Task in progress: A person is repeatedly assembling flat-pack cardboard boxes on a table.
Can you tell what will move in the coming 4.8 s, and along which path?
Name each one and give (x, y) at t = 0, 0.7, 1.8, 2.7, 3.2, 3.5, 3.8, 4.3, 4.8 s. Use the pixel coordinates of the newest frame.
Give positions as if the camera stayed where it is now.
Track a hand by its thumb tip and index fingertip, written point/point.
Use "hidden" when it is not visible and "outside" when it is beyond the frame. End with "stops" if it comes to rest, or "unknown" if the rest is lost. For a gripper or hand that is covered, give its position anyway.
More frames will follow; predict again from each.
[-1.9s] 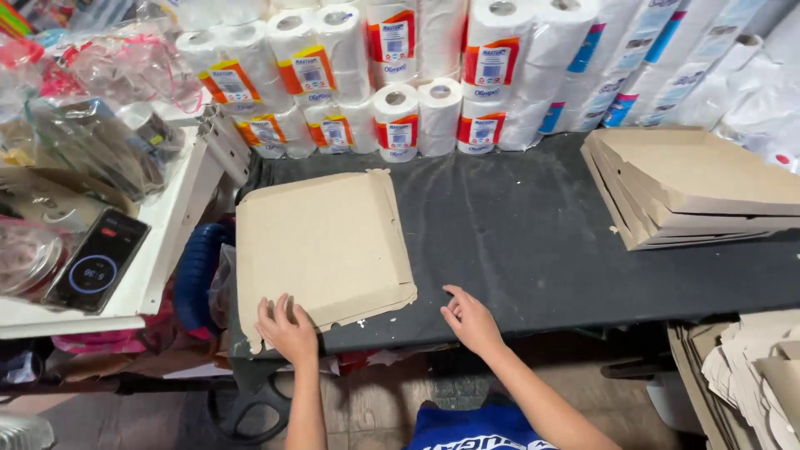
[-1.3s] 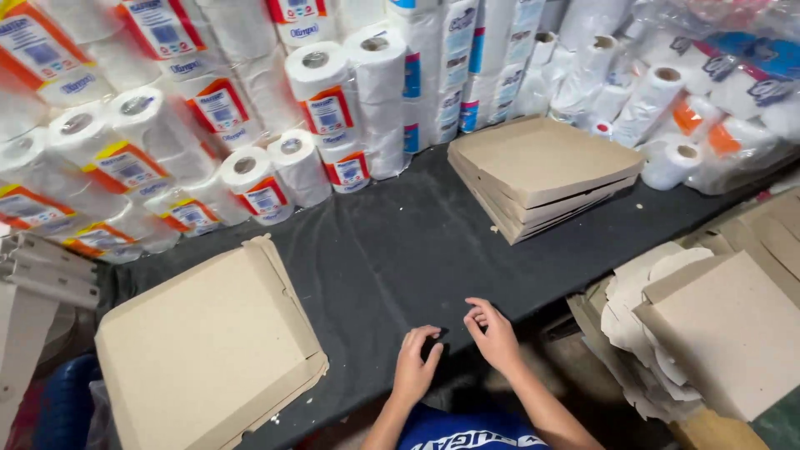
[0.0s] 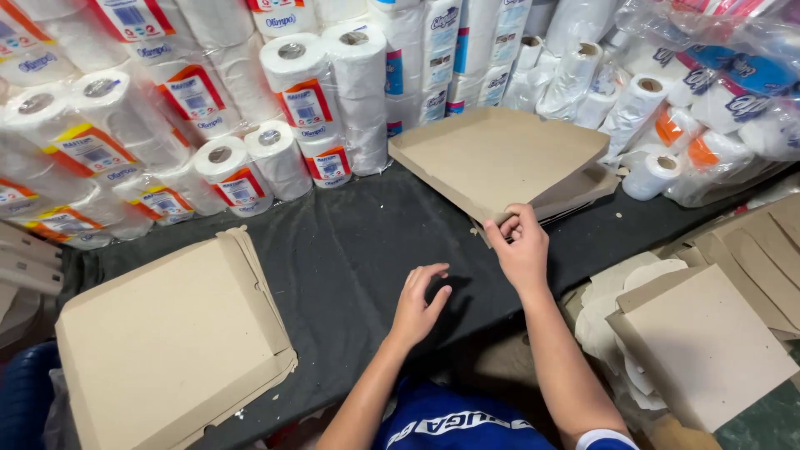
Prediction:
brown cardboard box tray: (500, 160) (308, 291) (316, 313) (367, 292) (377, 293) stops
left hand: (449, 287)/(449, 266) (383, 380)/(386, 380) (380, 379)/(375, 374) (366, 392)/(364, 385) (352, 398)/(366, 392) (364, 398)/(376, 389) (373, 397)/(383, 391) (376, 395)/(381, 384) (349, 385)/(348, 367)
right hand: (491, 224)/(507, 218) (395, 327)/(401, 337) (404, 362)/(402, 335) (372, 380)/(372, 366) (388, 377)/(385, 377) (384, 386)/(390, 372) (386, 389)/(391, 370) (388, 387)/(389, 366) (412, 366)/(412, 349)

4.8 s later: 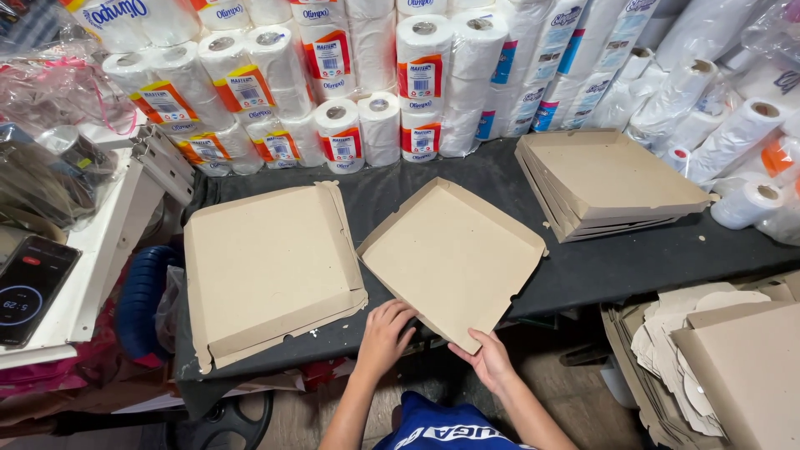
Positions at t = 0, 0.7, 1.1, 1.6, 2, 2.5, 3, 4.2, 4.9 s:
brown cardboard box tray: (451, 260) (434, 272) (403, 253) (431, 263) (434, 262) (433, 261) (423, 269) (438, 263) (438, 262)
left hand: (413, 329)/(416, 312) (373, 323)/(365, 323) (382, 327)/(372, 331) (442, 348)/(435, 343) (437, 350)/(437, 347) (435, 344)/(427, 343) (400, 327)/(393, 325) (384, 348)/(400, 348) (395, 344)/(403, 344)
right hand: (470, 329)/(470, 316) (496, 314)/(486, 314) (484, 312)/(457, 309) (448, 331)/(445, 329) (455, 335)/(452, 324) (451, 342)/(450, 327) (476, 339)/(472, 328) (481, 314)/(471, 316) (454, 323)/(459, 312)

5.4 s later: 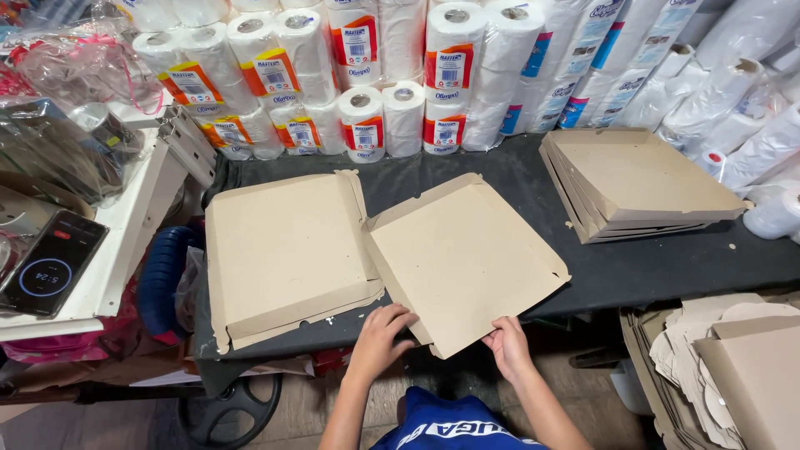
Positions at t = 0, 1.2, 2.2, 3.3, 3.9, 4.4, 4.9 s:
brown cardboard box tray: (465, 262) (423, 289) (339, 232) (299, 248) (296, 246) (287, 254) (287, 254)
left hand: (412, 345)/(415, 319) (333, 330)/(332, 332) (267, 328)/(258, 328) (232, 310)/(216, 318) (261, 302)/(239, 297) (401, 290)/(393, 279) (501, 272)/(496, 260)
right hand: (492, 323)/(500, 321) (467, 301)/(475, 268) (427, 266)/(422, 257) (370, 272)/(378, 259) (392, 299)/(388, 279) (461, 311)/(461, 293) (552, 288)/(555, 274)

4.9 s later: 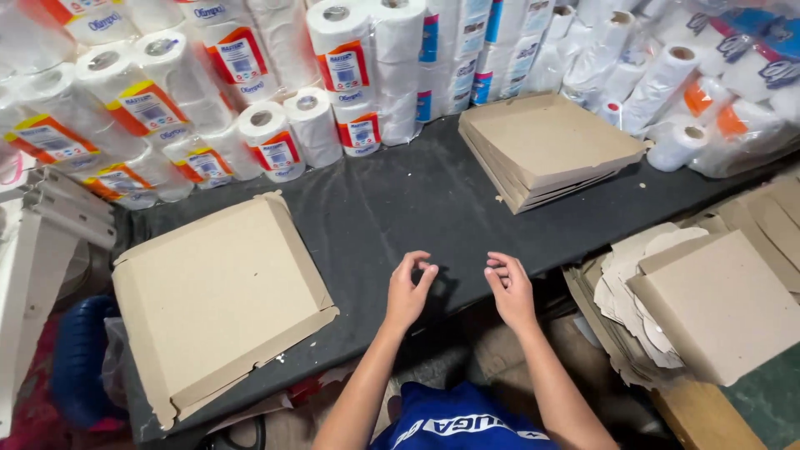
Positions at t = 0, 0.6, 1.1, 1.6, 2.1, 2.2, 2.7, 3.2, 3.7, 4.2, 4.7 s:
brown cardboard box tray: (552, 140) (562, 134) (563, 140) (460, 189) (362, 252) (350, 257) (338, 258) (351, 251) (372, 253) (378, 252) (384, 251)
left hand: (435, 268)/(429, 257) (520, 209)/(520, 172) (522, 200)/(520, 177) (480, 269)/(476, 263) (426, 315)/(419, 317) (417, 316)/(411, 319) (403, 315)/(397, 323) (349, 320)/(342, 324) (420, 335)/(419, 314) (401, 326)/(407, 324) (402, 332)/(395, 314)
right hand: (489, 270)/(490, 254) (532, 201)/(550, 174) (532, 200)/(547, 190) (496, 272)/(503, 267) (441, 298)/(441, 297) (431, 302)/(428, 297) (413, 316)/(421, 277) (448, 271)/(437, 266) (416, 308)/(413, 308) (425, 296)/(418, 287) (444, 296)/(435, 282)

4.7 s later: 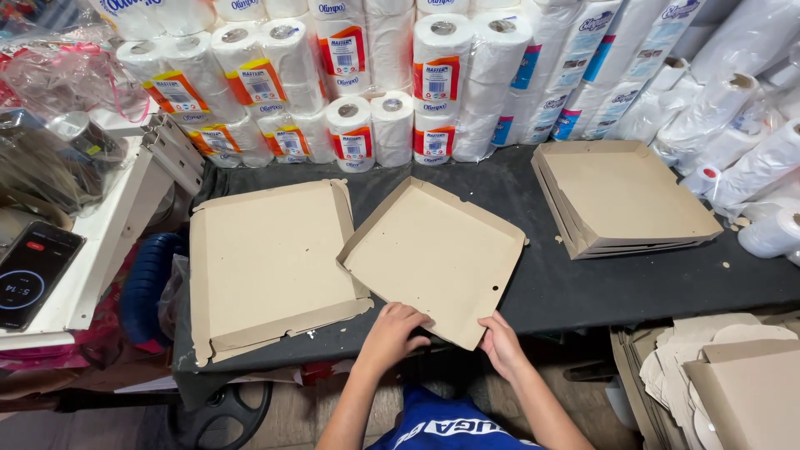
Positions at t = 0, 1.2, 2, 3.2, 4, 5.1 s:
brown cardboard box tray: (432, 260) (451, 260) (452, 259) (444, 280) (413, 258) (432, 273)
left hand: (430, 344)/(428, 324) (395, 330)/(407, 332) (424, 334)/(417, 332) (379, 325)/(370, 308) (409, 332)/(392, 335) (436, 374)/(430, 353)
right hand: (479, 321)/(473, 304) (509, 299)/(495, 295) (466, 326)/(467, 315) (507, 327)/(501, 306) (461, 342)/(445, 318) (461, 347)/(456, 337)

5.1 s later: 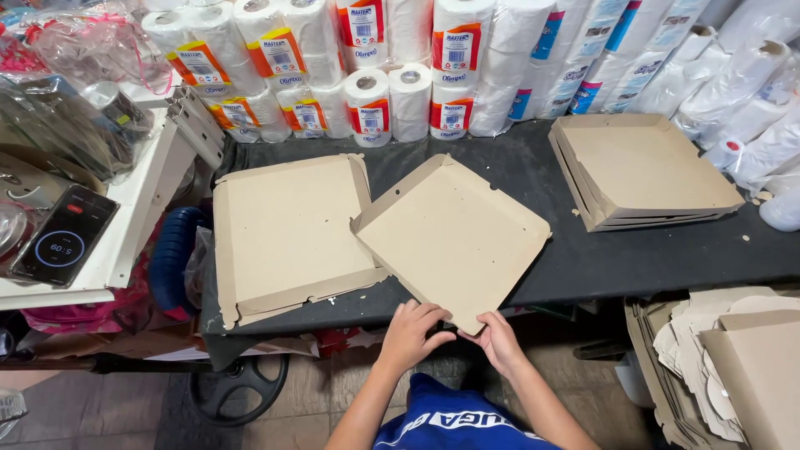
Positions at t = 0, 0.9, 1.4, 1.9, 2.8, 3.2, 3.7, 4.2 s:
brown cardboard box tray: (450, 243) (424, 281) (407, 263) (392, 237) (311, 206) (298, 216) (292, 230) (288, 230)
left hand: (455, 337)/(448, 318) (332, 330)/(340, 303) (304, 337)/(317, 301) (294, 319)/(297, 304) (264, 306)/(272, 314) (257, 291)/(260, 297) (245, 276)/(234, 285) (244, 281)/(227, 300)
right hand: (478, 316)/(473, 306) (466, 344)/(454, 315) (471, 302)/(449, 284) (442, 247)/(445, 232) (393, 251)/(395, 220) (399, 234)/(405, 225) (370, 260)/(381, 227) (369, 269)/(380, 246)

